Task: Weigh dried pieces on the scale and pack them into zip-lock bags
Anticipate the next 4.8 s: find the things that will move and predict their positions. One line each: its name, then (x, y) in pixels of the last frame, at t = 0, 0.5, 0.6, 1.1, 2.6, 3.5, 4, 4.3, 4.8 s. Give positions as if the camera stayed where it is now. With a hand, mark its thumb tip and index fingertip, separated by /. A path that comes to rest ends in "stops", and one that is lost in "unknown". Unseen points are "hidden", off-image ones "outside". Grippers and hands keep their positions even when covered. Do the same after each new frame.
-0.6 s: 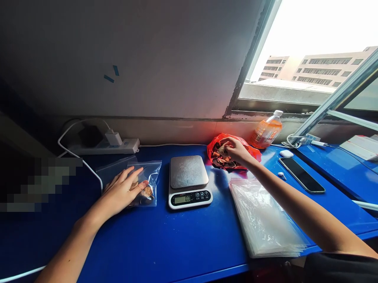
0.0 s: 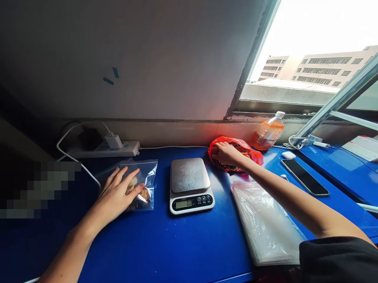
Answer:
bunch of tan dried pieces: (223, 150) (224, 149) (222, 154) (189, 171) stops
left hand: (140, 183)/(137, 171) (141, 185)/(139, 172) (142, 185)/(140, 173) (149, 185)/(148, 173) (160, 186)/(161, 180) (149, 186)/(151, 179) (151, 187)/(153, 181) stops
right hand: (215, 156)/(214, 152) (222, 151)/(222, 149) (217, 157)/(215, 155) (188, 177)/(184, 160) unknown

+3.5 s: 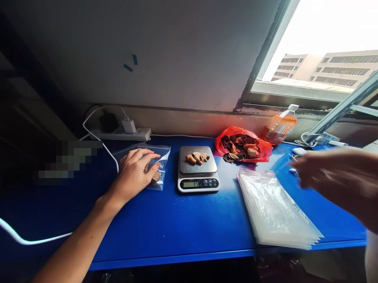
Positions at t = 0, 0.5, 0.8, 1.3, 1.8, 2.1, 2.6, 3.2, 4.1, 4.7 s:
small dark dried piece: hidden hidden hidden hidden hidden hidden hidden (251, 148) (181, 152) (190, 162)
left hand: (159, 162)/(161, 157) (160, 164)/(162, 160) (162, 165)/(163, 160) (161, 166)/(162, 160) (165, 168)/(166, 162) (164, 168)/(166, 162) (165, 168)/(166, 162) (165, 169)/(167, 163) (180, 152)/(180, 150) (192, 162)/(191, 159)

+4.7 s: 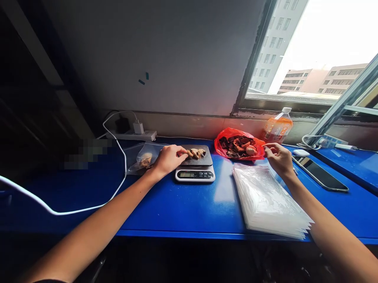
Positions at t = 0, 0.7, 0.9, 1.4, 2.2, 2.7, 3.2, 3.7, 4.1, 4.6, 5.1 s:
clear zip-lock bag: (268, 197) (268, 197) (268, 197) (270, 199) (216, 193) (156, 197) (149, 197) (154, 190) (159, 159) (163, 166) (153, 155)
left hand: (188, 155)/(188, 154) (177, 151)/(179, 149) (171, 144)/(172, 144) (171, 144)/(173, 144) (197, 154)/(200, 148) (183, 167)/(185, 163) (165, 158)/(167, 168) (163, 151)/(163, 141) (180, 175)/(180, 129) (176, 182)/(191, 140) (175, 160)/(163, 125)
right hand: (264, 150)/(263, 149) (248, 171)/(246, 164) (249, 169)/(246, 163) (248, 171)/(254, 171) (224, 153)/(226, 154) (186, 165)/(191, 166) (182, 167)/(186, 172) (179, 172)/(183, 174) (174, 151)/(168, 153) (170, 173)/(162, 165) (187, 162)/(187, 144)

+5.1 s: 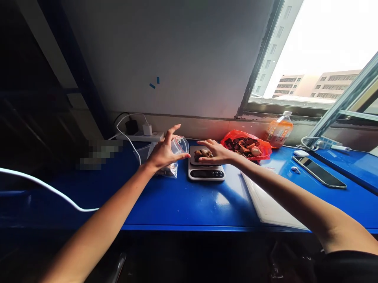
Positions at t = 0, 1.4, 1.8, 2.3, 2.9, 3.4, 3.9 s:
bunch of tan dried pieces: (204, 153) (185, 151) (186, 147) (171, 169) (203, 174) (202, 174) (208, 175)
clear zip-lock bag: (172, 153) (165, 159) (168, 158) (172, 150) (200, 158) (202, 160) (210, 161)
left hand: (191, 157)/(179, 125) (186, 166)/(185, 137) (186, 166)/(183, 134) (167, 133)/(185, 131) (183, 140)/(182, 141) (190, 142)/(189, 145) (206, 139)/(201, 140)
right hand: (200, 160)/(198, 144) (181, 159)/(185, 156) (180, 157)/(183, 143) (195, 135)/(195, 133) (212, 136)/(213, 131) (222, 147)/(216, 136) (207, 140)/(197, 131)

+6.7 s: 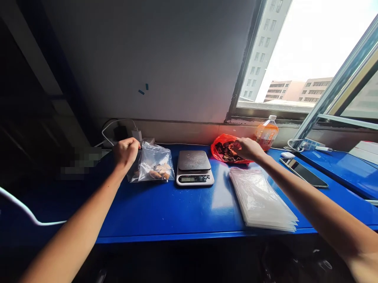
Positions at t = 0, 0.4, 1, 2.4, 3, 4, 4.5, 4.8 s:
dark dried piece: hidden hidden (204, 154) (194, 158) stops
left hand: (138, 144)/(141, 148) (140, 146)/(145, 145) (137, 147)/(142, 152) (166, 165)/(168, 160) (166, 166)/(176, 162) (165, 167)/(175, 163) (168, 168)/(176, 165) (173, 163)/(178, 160)

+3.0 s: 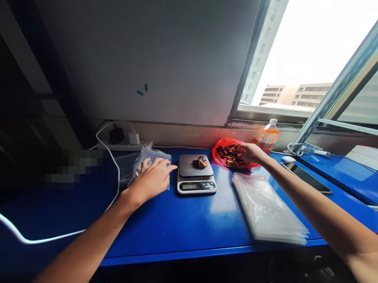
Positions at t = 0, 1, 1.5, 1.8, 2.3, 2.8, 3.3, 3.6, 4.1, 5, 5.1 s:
narrow brown dried piece: hidden hidden hidden (229, 145) (208, 154) (199, 156) (192, 164) stops
broad dark brown dried piece: hidden hidden hidden hidden hidden hidden hidden hidden hidden (200, 164) (192, 200)
left hand: (166, 174)/(177, 169) (165, 174)/(176, 170) (168, 175)/(176, 172) (174, 171)/(179, 167) (216, 159)/(214, 156) (206, 159)/(207, 157) (187, 167)/(195, 160) (178, 165)/(187, 156) (174, 164)/(182, 160) (197, 162)/(195, 161) (198, 161)/(196, 161)

